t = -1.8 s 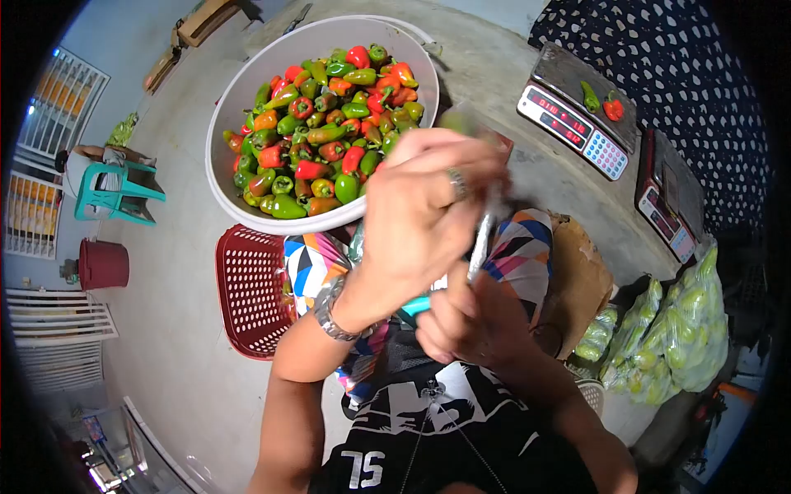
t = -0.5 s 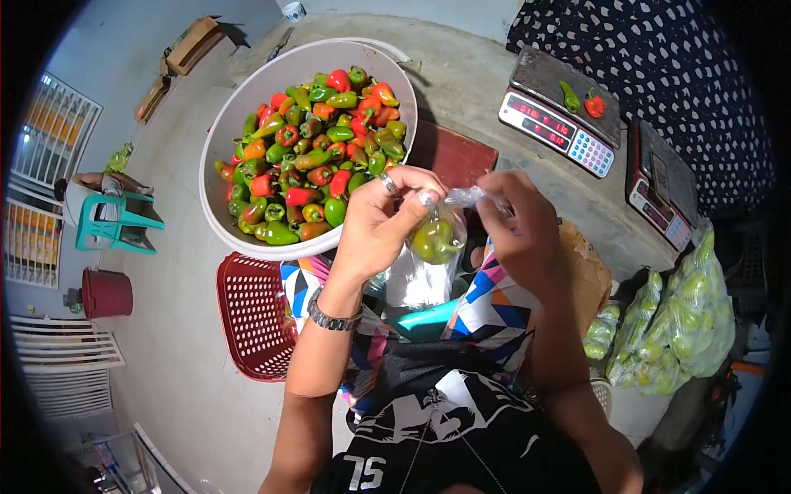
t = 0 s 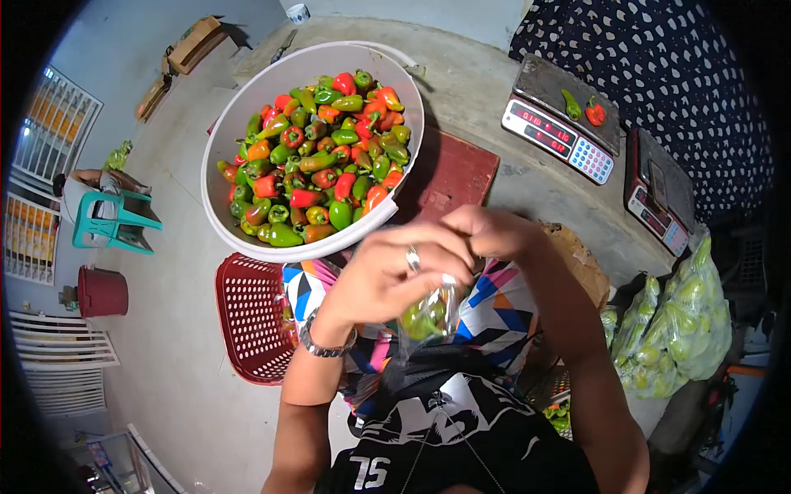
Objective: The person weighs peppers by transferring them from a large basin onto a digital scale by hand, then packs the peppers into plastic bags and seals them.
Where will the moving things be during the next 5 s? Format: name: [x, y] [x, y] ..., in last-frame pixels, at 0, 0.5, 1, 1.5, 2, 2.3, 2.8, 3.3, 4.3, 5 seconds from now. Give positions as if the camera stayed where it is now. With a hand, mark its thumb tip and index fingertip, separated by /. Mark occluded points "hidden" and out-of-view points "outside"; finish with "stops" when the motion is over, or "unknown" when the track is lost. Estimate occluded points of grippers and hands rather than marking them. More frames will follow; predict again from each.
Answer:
clear plastic bag of peppers: [428, 314] [472, 213] [472, 266] [521, 220] [408, 233] [439, 201] [400, 268] [418, 243] [421, 264] [431, 241]
left hand: [453, 279]/[457, 278] [429, 204]/[442, 202] [456, 255]/[459, 257] [489, 227]/[497, 227] [389, 200]/[395, 202] [416, 184]/[415, 174] [415, 231]/[419, 233] [405, 202]/[402, 199] [410, 232]/[410, 231] [428, 237]/[430, 221]
right hand: [447, 265]/[432, 262] [420, 264]/[428, 300] [514, 165]/[518, 209] [454, 250]/[454, 284] [426, 219]/[430, 240] [436, 228]/[417, 253] [439, 248]/[439, 249] [432, 207]/[444, 223] [434, 243]/[425, 227] [449, 238]/[439, 233]

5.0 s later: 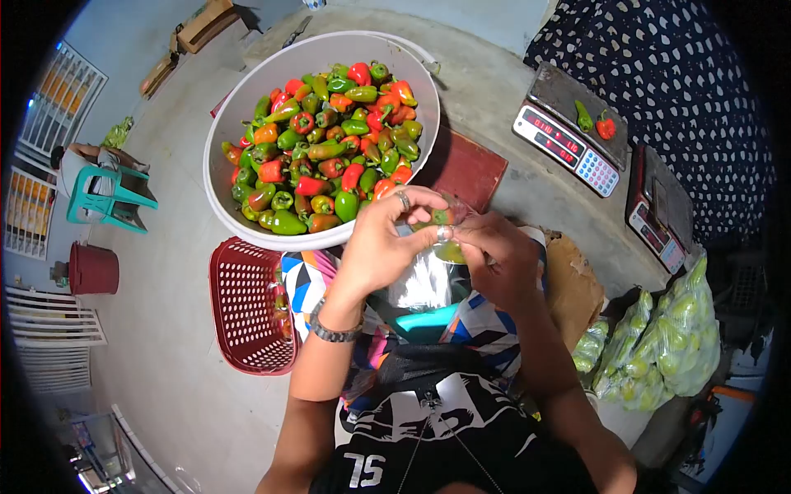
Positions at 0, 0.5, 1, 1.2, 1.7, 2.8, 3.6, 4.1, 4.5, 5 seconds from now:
clear plastic bag of peppers: [447, 241] [439, 265] [437, 264] [428, 281] [430, 276] [433, 271] [427, 259] [422, 250] stops
left hand: [445, 236]/[447, 220] [435, 249]/[439, 243] [423, 255]/[429, 245] [424, 263]/[431, 254] [413, 242]/[415, 236] [431, 272]/[436, 269] [417, 273]/[420, 269] [418, 263]/[419, 262] [416, 264]/[417, 263] [423, 265]/[423, 261]
right hand: [465, 239]/[456, 233] [458, 260]/[440, 239] [449, 241]/[447, 230] [454, 277]/[435, 258] [432, 255]/[435, 243] [435, 273]/[442, 261] [426, 277]/[434, 270] [417, 272]/[425, 260] [427, 267]/[429, 258] [425, 265]/[430, 257]

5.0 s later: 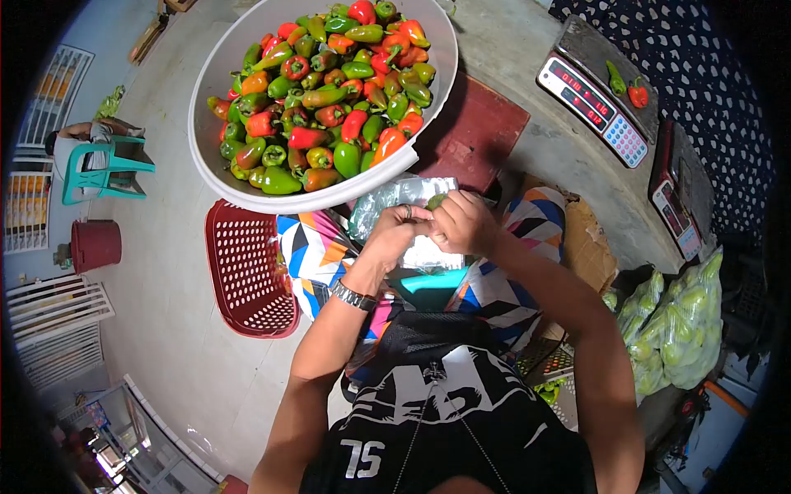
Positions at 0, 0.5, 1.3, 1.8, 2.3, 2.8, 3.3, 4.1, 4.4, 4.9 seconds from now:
clear plastic bag of peppers: [438, 206] [434, 209] [433, 208] [438, 208] [451, 201] [441, 214] [421, 261] [277, 276] [281, 272] [274, 290]
left hand: [433, 227]/[433, 222] [435, 213]/[429, 206] [433, 202]/[433, 191] [438, 201]/[436, 190] [443, 203]/[441, 197] [445, 203]/[445, 189] [436, 257]/[443, 236] [259, 273]/[257, 264] [271, 256]/[268, 259] [427, 233]/[420, 219]
right hand: [435, 227]/[442, 219] [441, 216]/[444, 206] [447, 202]/[446, 195] [454, 200]/[454, 199] [457, 208]/[457, 207] [450, 198]/[454, 200] [431, 217]/[436, 217] [416, 241]/[424, 232] [422, 231]/[425, 231] [435, 240]/[442, 232]

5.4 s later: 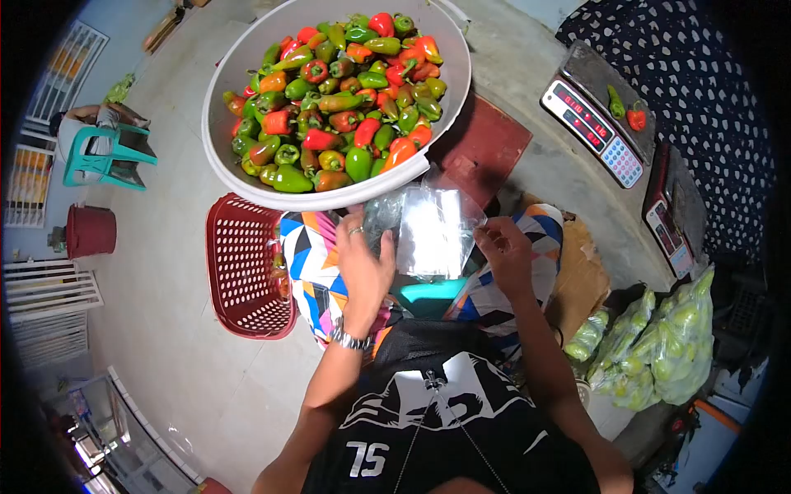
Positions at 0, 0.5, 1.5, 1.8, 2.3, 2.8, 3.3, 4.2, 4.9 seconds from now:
empty clear plastic bag: [435, 231] [429, 235] [449, 206] [449, 223] [437, 230] [440, 240] [475, 228] [437, 242] [425, 252]
left hand: [382, 228]/[370, 217] [426, 239]/[430, 239] [447, 203]/[436, 206] [464, 236]/[446, 235] [453, 251]/[437, 252] [413, 235]/[401, 242] [432, 225]/[450, 206] [409, 273]/[431, 231] [405, 297]/[421, 250]
right hand: [474, 237]/[478, 231] [433, 269]/[447, 248] [483, 164]/[488, 148] [460, 219]/[463, 224] [451, 234]/[450, 236] [484, 236]/[488, 235] [518, 237]/[512, 236] [486, 255]/[460, 242] [380, 133]/[379, 114]

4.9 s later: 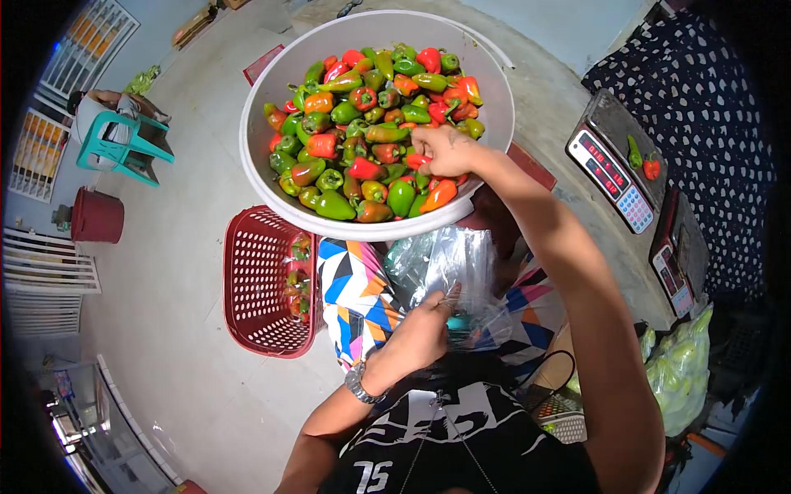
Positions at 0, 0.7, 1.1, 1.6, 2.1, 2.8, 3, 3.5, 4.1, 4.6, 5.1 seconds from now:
empty clear plastic bag: [462, 290] [472, 295] [467, 297] [475, 288] [484, 285] [482, 286] [485, 289] [486, 291] [483, 292] [482, 291] [470, 291]
plump green pepper: [400, 196] [405, 193] [460, 155] [542, 103] [608, 116] [607, 117] [609, 123] stops
orange-red pepper: [440, 195] [445, 196] [447, 196] [526, 127] [578, 131] [619, 136] [627, 138] [627, 138] [627, 134] [575, 74] [568, 65]
left hand: [439, 331]/[459, 287] [449, 330]/[458, 312] [444, 330]/[445, 323] [454, 318]/[457, 309] [467, 311]/[479, 289] [464, 312]/[470, 298] [465, 315]/[476, 291] [466, 319]/[479, 294] [464, 316]/[471, 298] [463, 316]/[473, 294] [448, 319]/[450, 308]
right hand: [424, 171]/[425, 151] [400, 212]/[410, 182] [404, 221]/[409, 197] [555, 90]/[517, 96] [601, 119]/[618, 117] [602, 119]/[617, 107] [617, 114]/[634, 105] [630, 125]/[646, 115] [624, 136]/[642, 136] [577, 83]/[578, 72] [559, 67]/[575, 69]

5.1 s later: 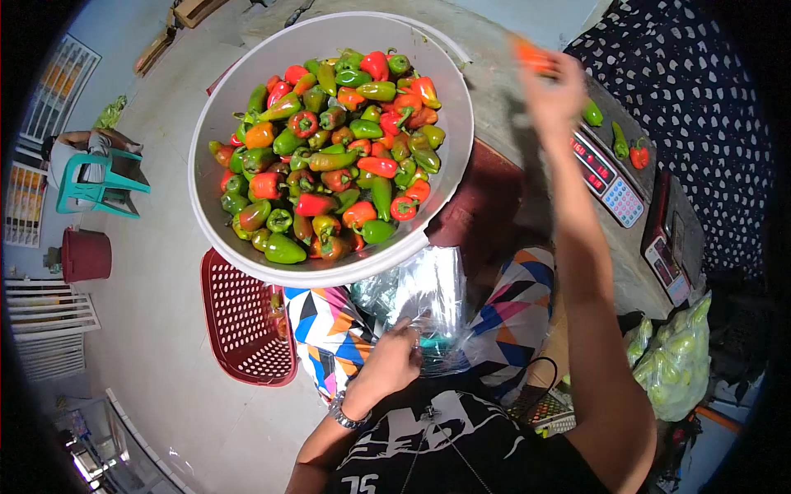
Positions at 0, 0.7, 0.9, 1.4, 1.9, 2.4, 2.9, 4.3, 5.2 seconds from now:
empty clear plastic bag: [436, 324] [444, 322] [441, 317] [446, 320] [452, 318] [453, 321] [476, 344] [478, 348] [477, 303]
plump green pepper: [592, 112] [592, 112] [572, 90] [355, 193] stops
orange-red pepper: [533, 56] [580, 99] [590, 109] [608, 131] [608, 131] [608, 131] [608, 131] [608, 131] hidden
slender red pepper: [377, 165] [377, 165] [377, 165] [372, 164] [602, 96] [598, 122] [598, 122] [598, 122] hidden
left hand: [415, 354]/[415, 343] [422, 347]/[425, 334] [417, 347]/[427, 312] [422, 345]/[436, 303] [429, 344]/[445, 310] [428, 346]/[444, 307] [445, 360]/[456, 341] [451, 362]/[464, 336] [441, 322]/[449, 258]
right hand: [522, 58]/[543, 57] [584, 118]/[600, 96] [566, 101]/[578, 83] [381, 178]/[382, 159] [598, 97]/[609, 103] [645, 83]/[650, 89] [533, 367]/[524, 327] [537, 385]/[526, 354] [583, 113]/[588, 104]

